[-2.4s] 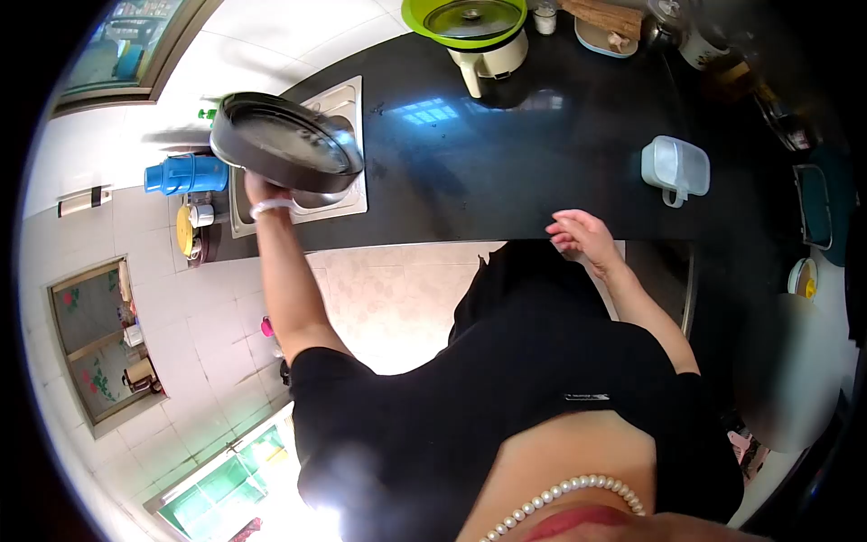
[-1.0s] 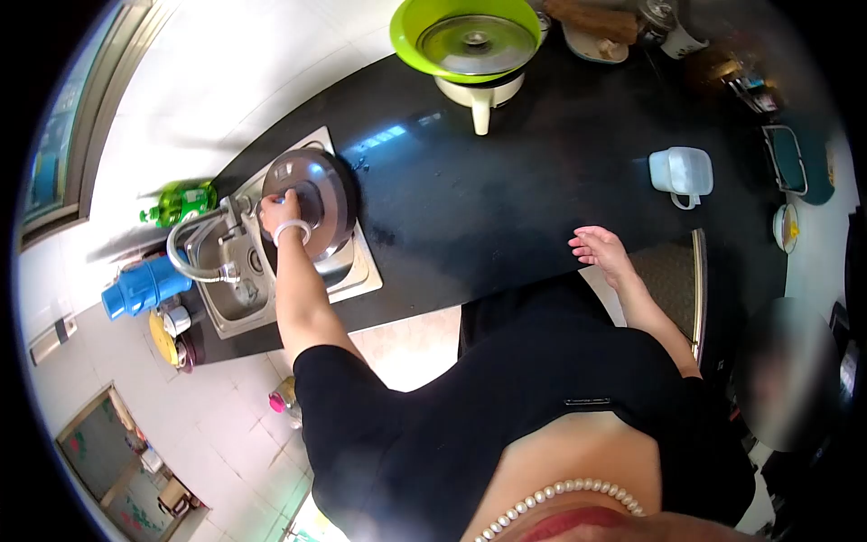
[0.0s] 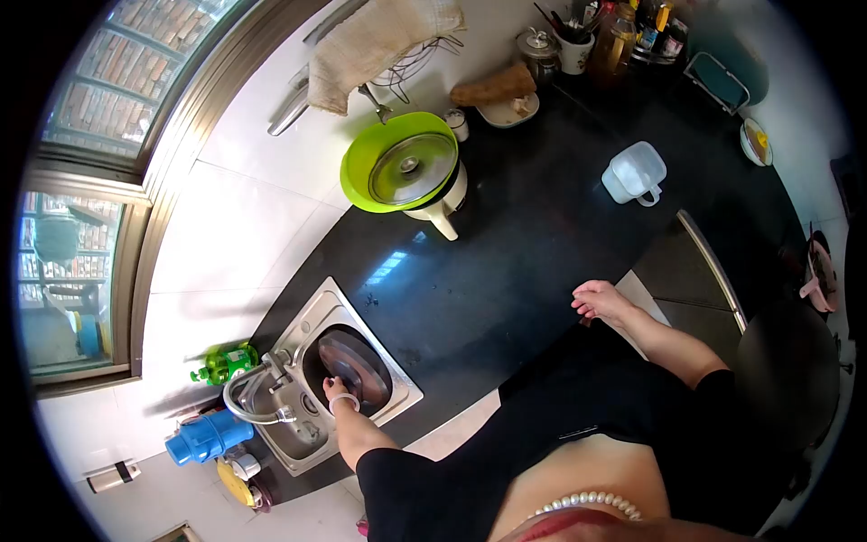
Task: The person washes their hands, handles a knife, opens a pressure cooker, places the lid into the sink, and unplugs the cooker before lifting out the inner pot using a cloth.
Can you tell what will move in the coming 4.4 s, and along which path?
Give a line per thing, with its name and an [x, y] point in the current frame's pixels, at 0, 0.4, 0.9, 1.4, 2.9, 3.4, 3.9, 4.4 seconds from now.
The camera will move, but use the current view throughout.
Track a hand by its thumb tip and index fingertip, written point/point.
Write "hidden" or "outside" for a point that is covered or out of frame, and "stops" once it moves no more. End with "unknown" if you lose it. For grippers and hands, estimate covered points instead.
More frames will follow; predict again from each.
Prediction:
beige cloth: [379, 43] [379, 43] [378, 25] outside [725, 492] [740, 489] [759, 483] [781, 474]
left hand: [336, 376]/[329, 375] [278, 265]/[280, 260] [284, 30]/[288, 33] unknown
right hand: [577, 293]/[574, 296] [551, 286]/[549, 288] [601, 295]/[596, 295] [649, 274]/[635, 270] [753, 486]/[757, 484] [757, 497]/[754, 494] [761, 508]/[761, 506] [780, 498]/[781, 494]

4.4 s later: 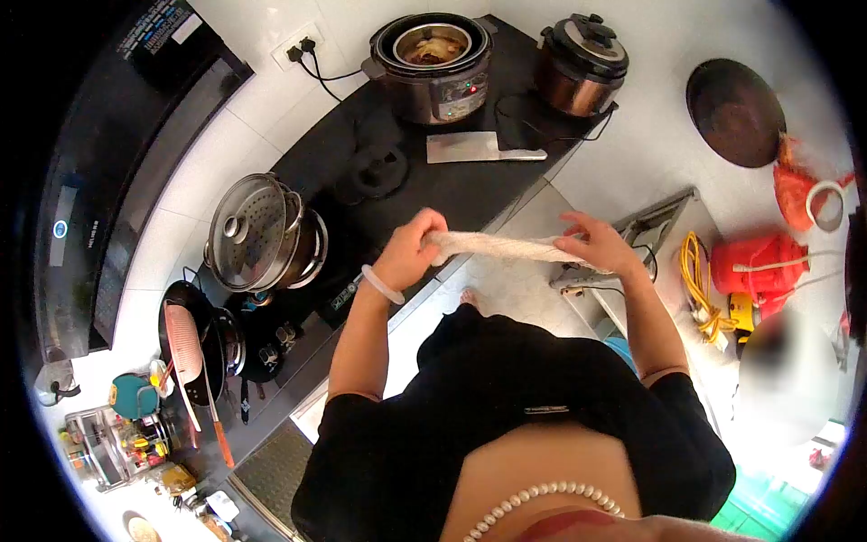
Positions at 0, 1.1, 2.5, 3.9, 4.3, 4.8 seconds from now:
beige cloth: [501, 247] [476, 169] [471, 168] [485, 112] [469, 116] [464, 101]
left hand: [436, 245]/[442, 231] [386, 146]/[381, 149] [302, 50]/[284, 61] [420, 142]/[422, 145] [404, 105]/[400, 109] [394, 58]/[399, 69]
right hand: [561, 247]/[566, 217] [511, 147]/[503, 144] [502, 157]/[497, 154] [530, 60]/[525, 53] [516, 54]/[510, 55] [509, 29]/[505, 30]

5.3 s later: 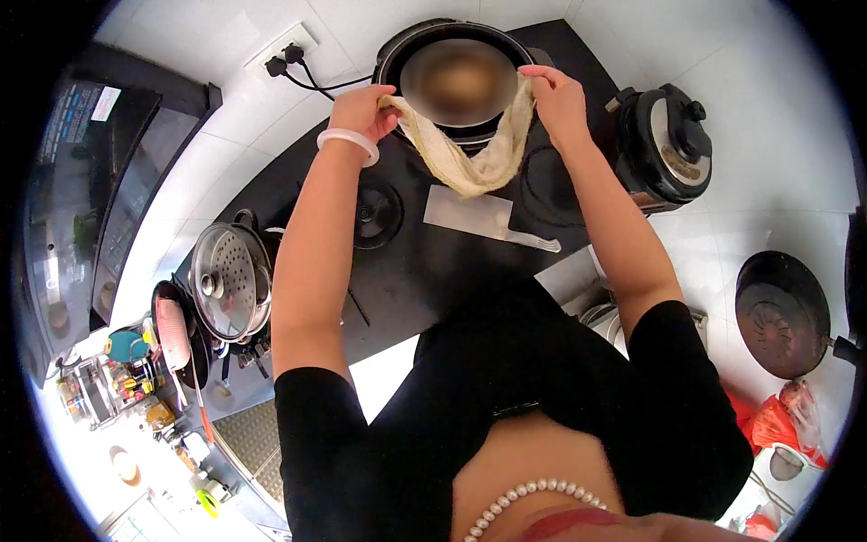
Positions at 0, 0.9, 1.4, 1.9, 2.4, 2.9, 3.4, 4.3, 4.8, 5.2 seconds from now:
beige cloth: [470, 165] [469, 128] [475, 127] [477, 135] [510, 128] [500, 133] [525, 132] [500, 117] [520, 127] [503, 122]
left hand: [387, 90]/[393, 89] [420, 89]/[411, 87] [427, 91]/[416, 89] [418, 114]/[405, 102] [449, 152]/[432, 124] [466, 166]/[470, 130] [490, 168]/[490, 132] [444, 125]/[441, 117] [470, 163]/[463, 145] [470, 128]/[463, 123]
right hand: [529, 81]/[529, 71] [505, 97]/[507, 95] [510, 91]/[516, 89] [528, 128]/[542, 118] [585, 80]/[593, 68] [521, 84]/[505, 56] [547, 61]/[532, 30] [515, 65]/[510, 58] [567, 81]/[560, 63] [511, 60]/[508, 51]

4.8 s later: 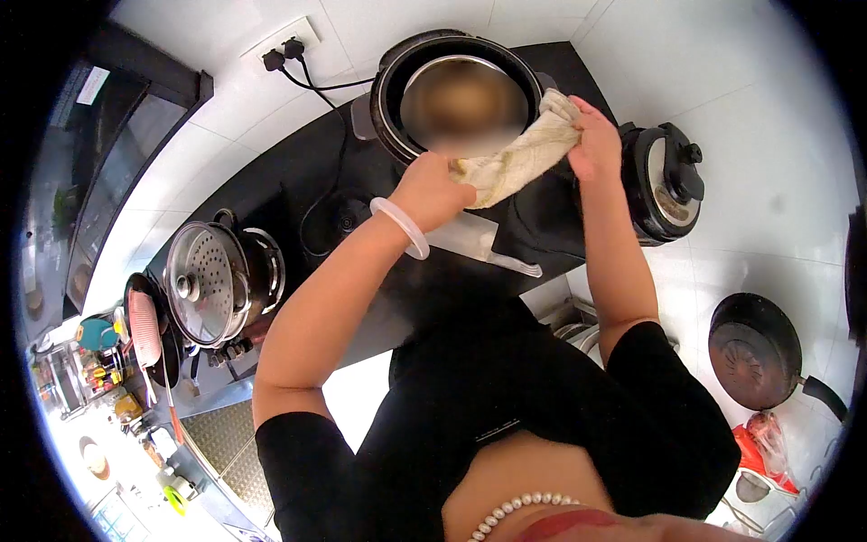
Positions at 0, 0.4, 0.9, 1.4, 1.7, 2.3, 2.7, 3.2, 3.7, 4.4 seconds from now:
beige cloth: [522, 157] [504, 152] [497, 140] [496, 131] [496, 132] [497, 120] [499, 136] [428, 323] [371, 392] [393, 371]
steel inner pot with chicken soup: [458, 103] [458, 103] [455, 99] [454, 96] [452, 96] [463, 88] [467, 87] [399, 210] [384, 290] [393, 291]
left hand: [469, 193]/[462, 171] [471, 154]/[464, 147] [451, 121]/[443, 116] [452, 124]/[449, 120] [454, 126]/[451, 121] [441, 114]/[433, 108] [434, 124]/[430, 111] [362, 274]/[354, 234] [359, 335]/[329, 298] [374, 335]/[347, 305]
right hand: [573, 114]/[568, 94] [520, 85]/[518, 75] [502, 82]/[506, 72] [498, 82]/[501, 76] [498, 80]/[504, 76] [527, 67]/[520, 66] [555, 61]/[542, 59] [511, 165]/[499, 158] [459, 286]/[453, 279] [451, 288]/[448, 283]

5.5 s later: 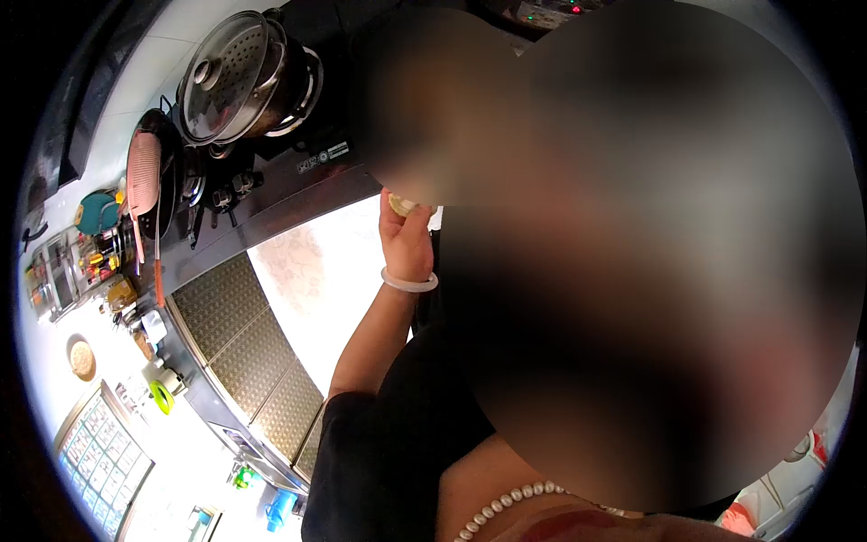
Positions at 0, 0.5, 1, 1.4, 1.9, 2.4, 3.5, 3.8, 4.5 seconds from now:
beige cloth: [409, 196] [390, 161] [377, 136] [360, 160] [360, 169] [360, 169] [360, 169] [360, 169] hidden
left hand: [427, 200]/[410, 169] [396, 189]/[385, 175] [475, 90]/[468, 68] [536, 134]/[535, 104] [423, 197]/[408, 176] [399, 334]/[395, 328] [426, 329]/[430, 329] [498, 437]/[501, 432] [576, 501]/[577, 498]
right hand: [509, 163]/[496, 145] [440, 177]/[426, 165] [636, 173]/[630, 165] [732, 334]/[728, 323] [679, 364]/[671, 358] [602, 358]/[600, 349] [489, 480]/[497, 476] [495, 511]/[495, 509] outside

